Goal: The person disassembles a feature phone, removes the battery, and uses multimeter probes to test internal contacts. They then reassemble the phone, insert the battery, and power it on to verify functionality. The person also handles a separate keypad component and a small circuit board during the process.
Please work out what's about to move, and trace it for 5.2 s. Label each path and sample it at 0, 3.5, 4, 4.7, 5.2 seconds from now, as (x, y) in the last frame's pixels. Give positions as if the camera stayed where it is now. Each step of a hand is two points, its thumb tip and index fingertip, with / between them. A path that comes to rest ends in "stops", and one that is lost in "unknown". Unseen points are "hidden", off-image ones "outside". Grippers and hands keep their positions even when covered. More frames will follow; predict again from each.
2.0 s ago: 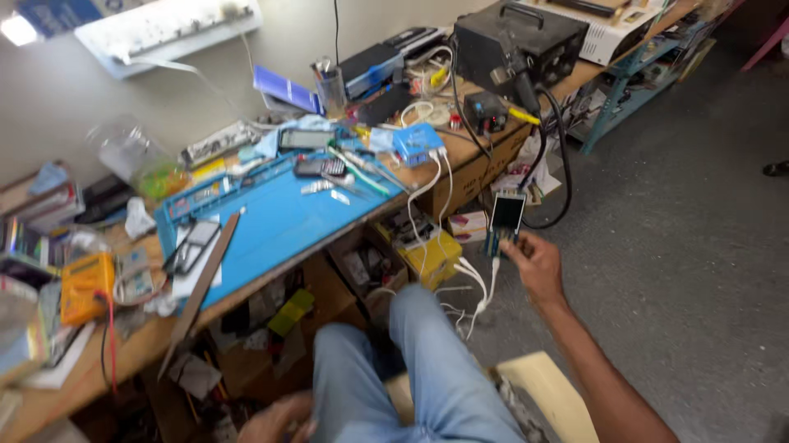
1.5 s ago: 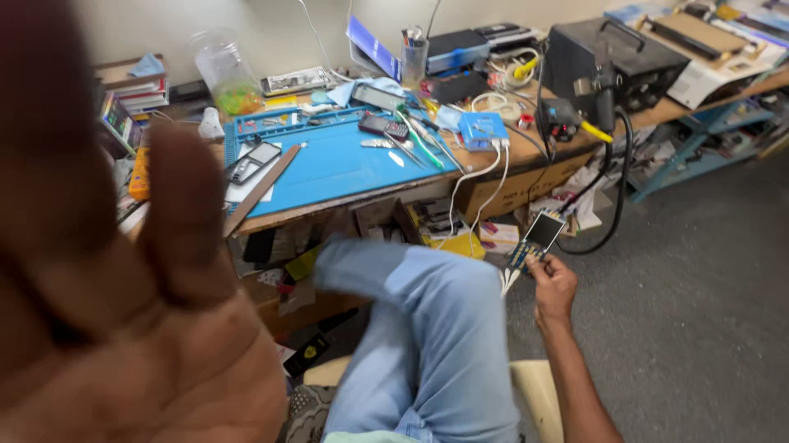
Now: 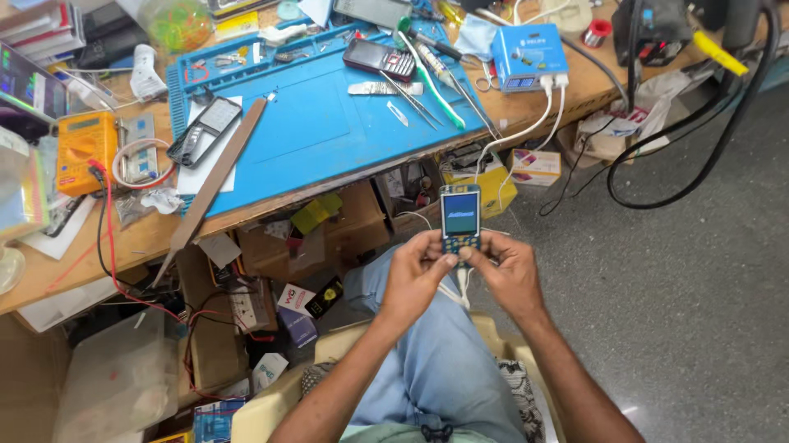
feature phone circuit board with screen: (460, 221) (380, 201) (368, 199) (402, 175) (481, 199)
black and white rubber keypad: hidden hidden hidden (499, 166) (536, 222)
white charging cable: (464, 293) (465, 172) (455, 163) (424, 257) (497, 282)
left hand: (455, 260)/(453, 238) (380, 222)/(378, 213) (369, 217)/(369, 209) (403, 202)/(407, 185) (474, 227)/(480, 208)

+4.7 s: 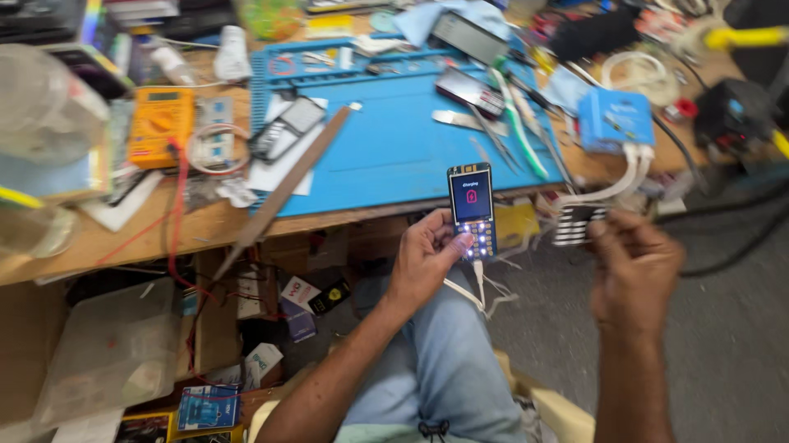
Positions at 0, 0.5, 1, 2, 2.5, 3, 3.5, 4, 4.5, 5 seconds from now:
feature phone circuit board with screen: (472, 210) (538, 247) (537, 250) (536, 252) (535, 254) (534, 253) (538, 254) stops
black and white rubber keypad: (578, 225) (590, 281) (590, 281) (574, 274) (580, 300) (580, 301) (549, 286) (543, 286) stops
white charging cable: (481, 295) (539, 331) (539, 333) stops
left hand: (470, 237)/(474, 220) (526, 272)/(534, 254) (522, 279)/(535, 257) (518, 276)/(531, 261) (519, 277)/(531, 261) (519, 278)/(530, 262) (520, 282)/(531, 260) stops
right hand: (591, 214)/(599, 201) (609, 285)/(611, 278) (607, 288)/(612, 277) (586, 290)/(600, 284) (587, 307)/(598, 320) (594, 306)/(601, 317) (561, 288)/(569, 273) (555, 289)/(564, 274) stops

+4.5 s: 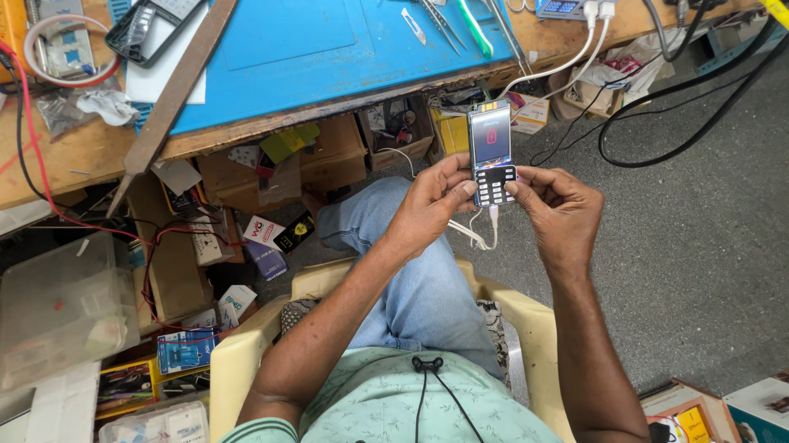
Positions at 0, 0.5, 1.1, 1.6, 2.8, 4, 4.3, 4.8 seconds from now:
feature phone circuit board with screen: (492, 151) (491, 153) (489, 152) (487, 152) (484, 152) (473, 153) (473, 152) (484, 160)
black and white rubber keypad: (496, 186) (495, 186) (492, 184) (490, 185) (487, 186) (477, 184) (477, 183) (479, 192)
white charging cable: (494, 237) (494, 237) (492, 236) (491, 236) (490, 238) (482, 232) (482, 231) (474, 243)
left hand: (475, 182)/(486, 159) (474, 184)/(484, 161) (472, 183)/(484, 160) (471, 183)/(484, 160) (470, 184)/(481, 161) (461, 186)/(471, 165) (461, 185)/(471, 164) (466, 188)/(481, 164)
right hand: (509, 186)/(518, 170) (508, 185)/(516, 169) (504, 184)/(512, 170) (503, 185)/(509, 170) (500, 186)/(506, 171) (489, 186)/(496, 166) stops

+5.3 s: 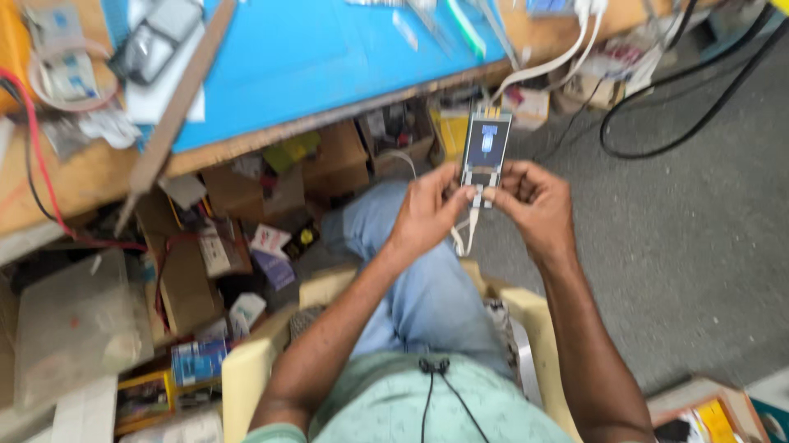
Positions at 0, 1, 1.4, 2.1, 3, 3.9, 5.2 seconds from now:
feature phone circuit board with screen: (486, 154) (500, 146) (504, 159) (497, 166) (493, 169) (494, 163) (494, 170)
black and white rubber keypad: (481, 187) (493, 176) (498, 184) (491, 191) (487, 194) (489, 188) (487, 197)
white charging cable: (470, 240) (484, 228) (486, 225) (480, 233) stops
left hand: (473, 187)/(475, 172) (489, 176)/(494, 162) (494, 182)/(496, 178) (487, 190)/(489, 184) stops
right hand: (487, 192)/(494, 173) (497, 184)/(501, 164) (512, 183)/(506, 174) (504, 192)/(499, 184) stops

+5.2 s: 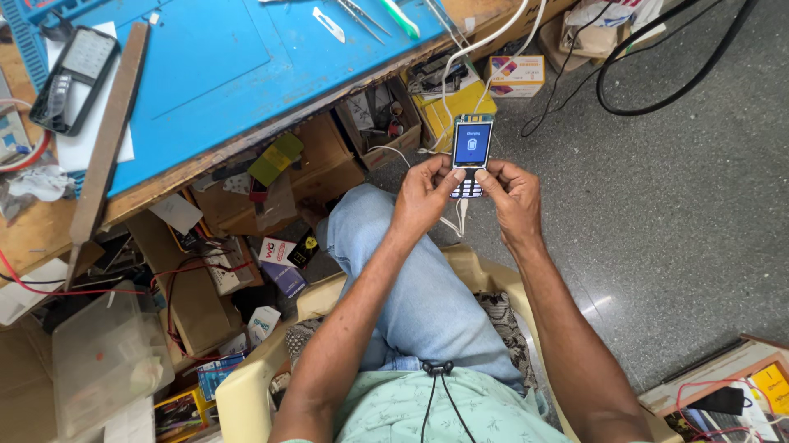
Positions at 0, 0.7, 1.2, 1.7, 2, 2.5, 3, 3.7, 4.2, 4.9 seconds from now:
feature phone circuit board with screen: (471, 153) (467, 151) (468, 141) (468, 143) (468, 144) (467, 146) (466, 159) (463, 150) (465, 146) (430, 136)
black and white rubber keypad: (467, 183) (466, 180) (468, 170) (468, 172) (468, 173) (467, 174) (465, 186) (464, 178) (464, 173) (444, 159)
white charging cable: (461, 226) (465, 230) (466, 224) (467, 224) (468, 223) (465, 225) (464, 231) (465, 225) (461, 221) (453, 186)
left hand: (464, 172)/(464, 173) (461, 171)/(463, 173) (464, 174)/(465, 176) (468, 181)/(465, 178) (460, 175)/(465, 173) (460, 179)/(460, 177) (461, 177)/(460, 176) (458, 175)/(461, 165) (459, 177)/(453, 181) (441, 156)/(440, 136)
right hand: (478, 174)/(476, 167) (476, 178)/(473, 170) (472, 182)/(475, 155) (472, 182)/(474, 157) (472, 181)/(474, 154) (470, 184)/(472, 159) (474, 177)/(473, 175) (469, 186)/(471, 162) (470, 183)/(473, 172) (451, 182)/(446, 188)

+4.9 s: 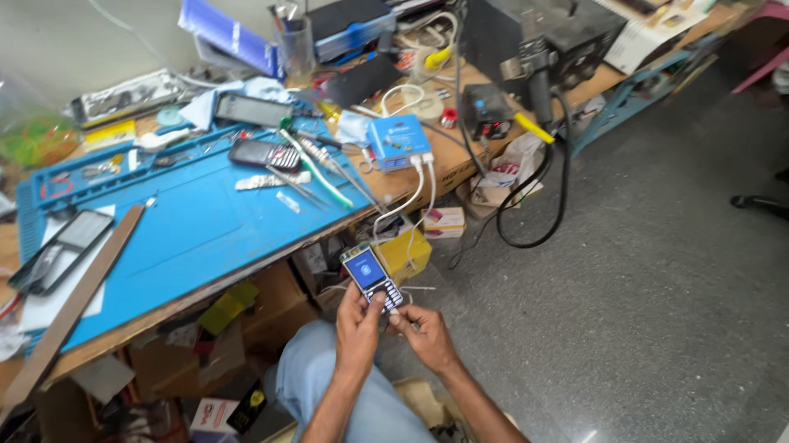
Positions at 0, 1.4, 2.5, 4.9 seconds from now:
feature phone circuit board with screen: (371, 278) (363, 282) (366, 280) (403, 281)
black and white rubber keypad: (385, 297) (381, 296) (381, 301) (408, 305)
white charging cable: (397, 320) (408, 338) (401, 339) (413, 355)
small light blue cloth: (353, 128) hidden hidden (396, 156)
left hand: (382, 294)/(379, 277) (372, 292)/(375, 286) (379, 298)/(378, 289) (404, 301)/(402, 278)
right hand: (395, 316)/(391, 322) (400, 321)/(398, 315) (394, 320)/(393, 319) (432, 153)/(427, 151)

